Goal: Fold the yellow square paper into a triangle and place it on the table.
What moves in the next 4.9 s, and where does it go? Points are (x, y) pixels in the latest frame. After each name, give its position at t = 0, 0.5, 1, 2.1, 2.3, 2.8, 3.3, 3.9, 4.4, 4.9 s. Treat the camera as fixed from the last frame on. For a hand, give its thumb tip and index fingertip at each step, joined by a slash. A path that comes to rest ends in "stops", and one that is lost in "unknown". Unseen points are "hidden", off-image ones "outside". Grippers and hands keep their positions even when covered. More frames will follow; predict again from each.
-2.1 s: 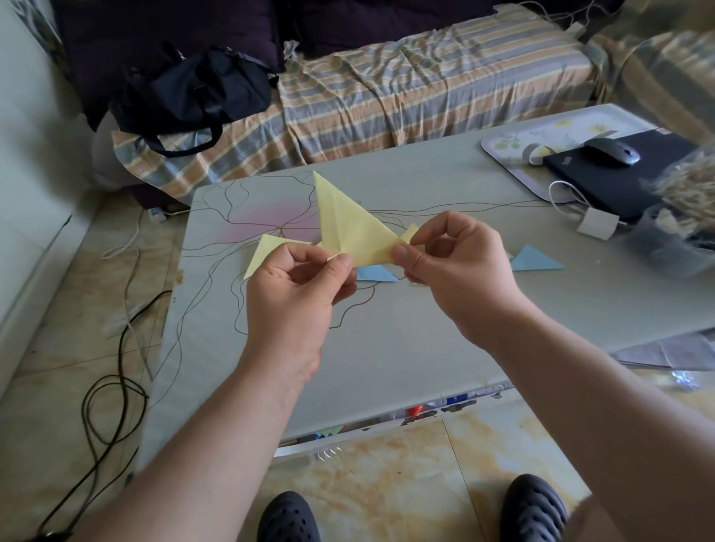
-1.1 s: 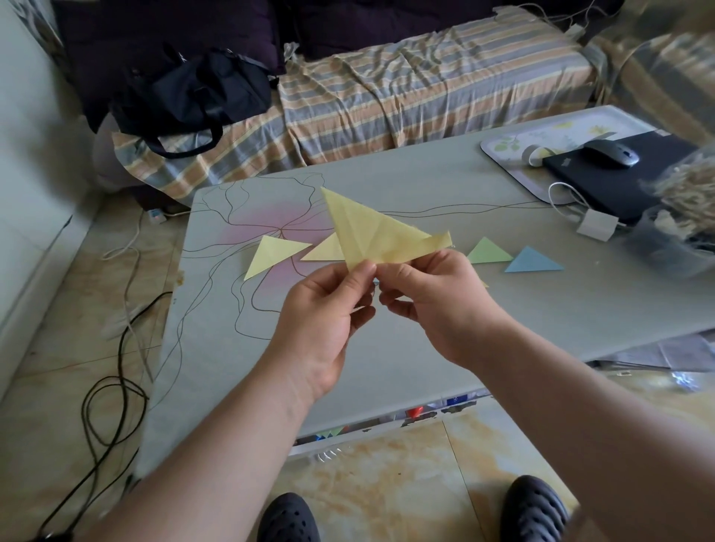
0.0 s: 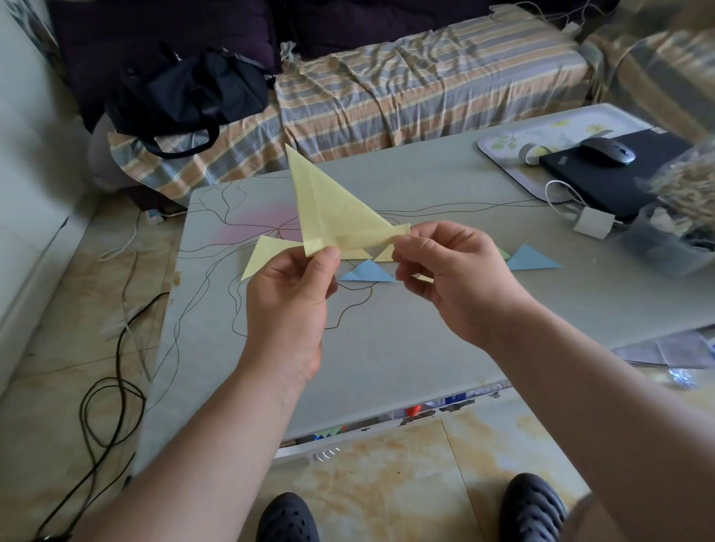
yellow folded paper: (333, 212) (316, 230) (327, 218) (339, 222) (336, 240) (350, 250) (366, 262) (366, 255) (350, 251) (364, 237)
left hand: (334, 249)/(337, 259) (371, 258)/(379, 265) (341, 253)/(344, 260) (288, 245)/(321, 242) (310, 244)/(324, 246) (345, 288)/(352, 254) (366, 272)/(363, 266) (342, 273)/(347, 262) (333, 271)/(340, 260) (338, 255)/(336, 253)
right hand: (394, 244)/(407, 251) (376, 260)/(384, 268) (380, 254)/(391, 263) (393, 246)/(410, 259) (393, 258)/(412, 267) (388, 267)/(381, 268) (379, 302)/(380, 247) (409, 270)/(420, 253) (374, 292)/(373, 287) (384, 288)/(382, 284)

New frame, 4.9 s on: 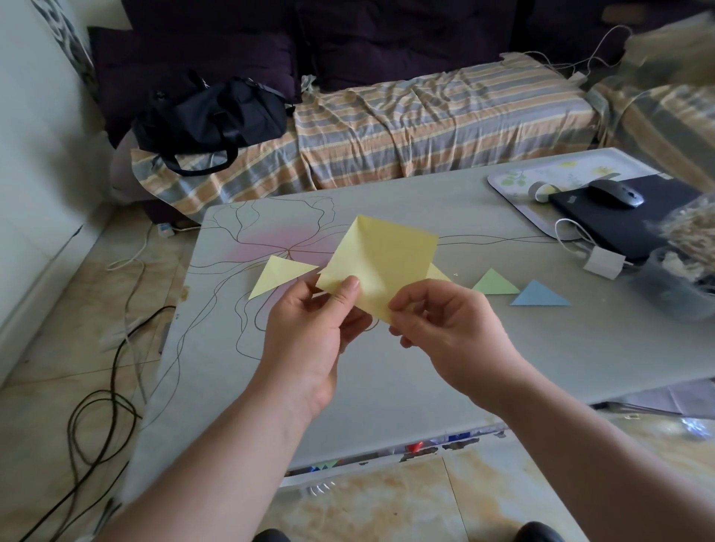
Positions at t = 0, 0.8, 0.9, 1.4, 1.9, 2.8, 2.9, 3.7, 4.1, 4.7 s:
yellow folded paper: (380, 265) (408, 253) (399, 245) (391, 316) (390, 371) (391, 368) (397, 371) (393, 371) (406, 373) (401, 383)
left hand: (353, 281)/(351, 279) (377, 297)/(381, 304) (366, 295)/(372, 300) (338, 290)/(356, 282) (379, 308)/(375, 273) (376, 309)/(388, 303) (377, 310)/(387, 302) (377, 311)/(393, 299) (387, 323)/(395, 299) (378, 328)/(394, 302)
right hand: (397, 317)/(396, 313) (396, 314)/(390, 303) (395, 318)/(389, 295) (443, 273)/(448, 236) (379, 318)/(379, 329) (394, 306)/(392, 322) (392, 307)/(392, 324) (391, 307)/(405, 336) (391, 311)/(398, 331) (396, 321)/(398, 338)

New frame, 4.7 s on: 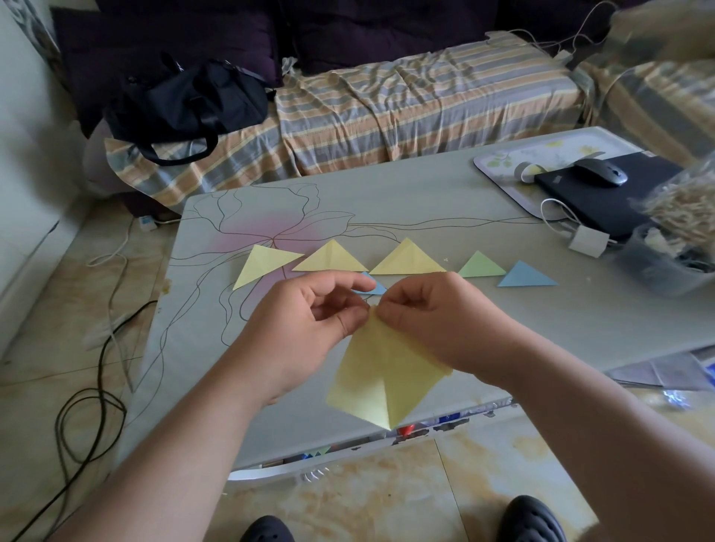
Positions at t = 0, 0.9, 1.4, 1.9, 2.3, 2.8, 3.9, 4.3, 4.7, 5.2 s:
yellow folded paper: (385, 368) (382, 372) (396, 369) (392, 365) (390, 364) (387, 372) (391, 384) (390, 375) (378, 376) (374, 367)
left hand: (361, 313)/(376, 286) (367, 310)/(372, 297) (363, 315)/(364, 302) (361, 306)/(358, 296) (364, 308)/(365, 284) (363, 319)/(374, 286) (375, 308)/(367, 271) (382, 311)/(371, 275) (384, 313)/(365, 267) (366, 306)/(357, 267)
right hand: (379, 305)/(382, 322) (376, 308)/(374, 308) (377, 310)/(381, 293) (377, 304)/(381, 291) (371, 312)/(379, 311) (370, 319)/(376, 317) (381, 305)/(379, 317) (382, 298)/(384, 314) (374, 308)/(378, 315) (364, 304)/(371, 315)

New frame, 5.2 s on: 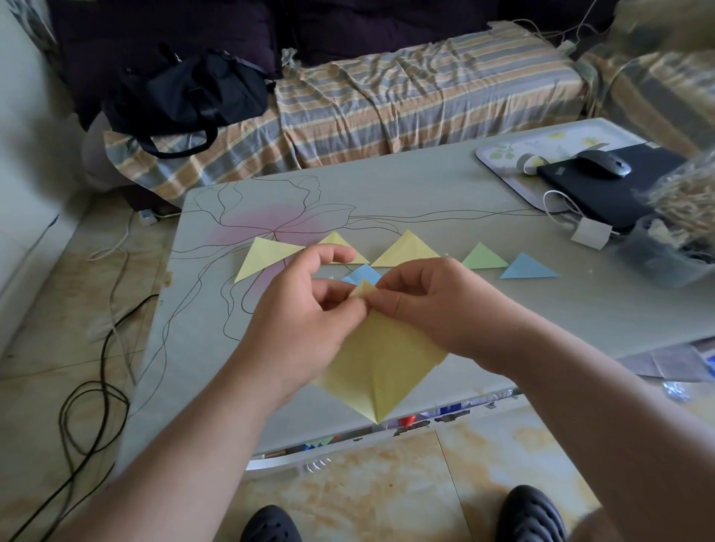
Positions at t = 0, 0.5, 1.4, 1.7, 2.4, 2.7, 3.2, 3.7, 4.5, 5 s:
yellow folded paper: (378, 356) (375, 317) (389, 302) (393, 325) (387, 339) (387, 332) (365, 325) (378, 350) (380, 331) (400, 303)
left hand: (369, 296)/(360, 257) (332, 287)/(336, 274) (331, 270)/(328, 260) (350, 282)/(351, 275) (364, 295)/(367, 278) (352, 276)/(355, 279) (339, 270)/(342, 272) (378, 291)/(370, 278) (376, 288)/(377, 299) (369, 296)/(358, 320)
right hand: (367, 294)/(374, 305) (393, 284)/(398, 286) (410, 236)/(388, 279) (382, 296)/(382, 292) (364, 305)/(374, 307) (361, 284)/(366, 302) (372, 291)/(372, 296) (372, 273)/(378, 290) (383, 257)/(387, 271) (403, 241)/(407, 252)

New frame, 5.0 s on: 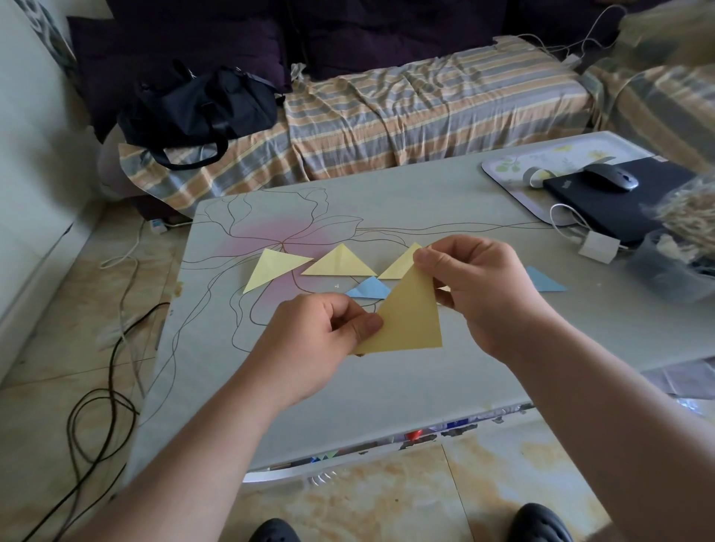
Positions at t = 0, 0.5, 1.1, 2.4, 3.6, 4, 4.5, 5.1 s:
yellow folded paper: (408, 318) (422, 290) (406, 296) (395, 357) (413, 311) (386, 301) (371, 304) (373, 311)
left hand: (377, 311)/(366, 334) (363, 318)/(350, 334) (401, 314)/(397, 290) (387, 294)/(395, 301) (367, 287)/(372, 297) (370, 283)/(374, 283) (352, 272)/(366, 286) (369, 283)/(372, 281)
right hand: (411, 257)/(415, 268) (442, 235)/(455, 248) (414, 281)/(419, 280) (384, 288)/(395, 299) (427, 248)/(436, 254) (412, 248)/(418, 252) (403, 280)/(405, 285) (393, 286)/(395, 291)

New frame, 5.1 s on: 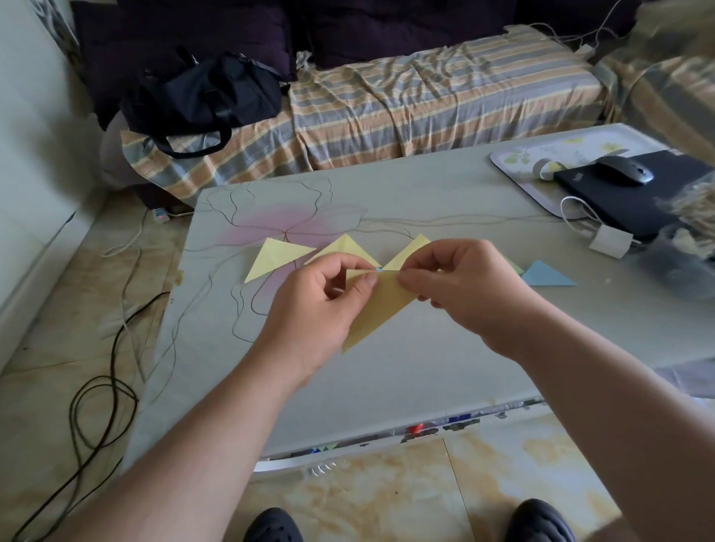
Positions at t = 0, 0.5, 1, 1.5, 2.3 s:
yellow folded paper: (378, 300) (399, 297) (380, 281) (327, 284) (294, 278)
left hand: (373, 270)/(377, 268) (354, 270)/(358, 274) (384, 302)/(373, 299) (315, 301)/(315, 293) (324, 320)/(309, 285)
right hand: (398, 274)/(401, 279) (419, 268)/(422, 269) (406, 281)/(417, 284) (411, 318)/(412, 315) (375, 350)/(382, 316)

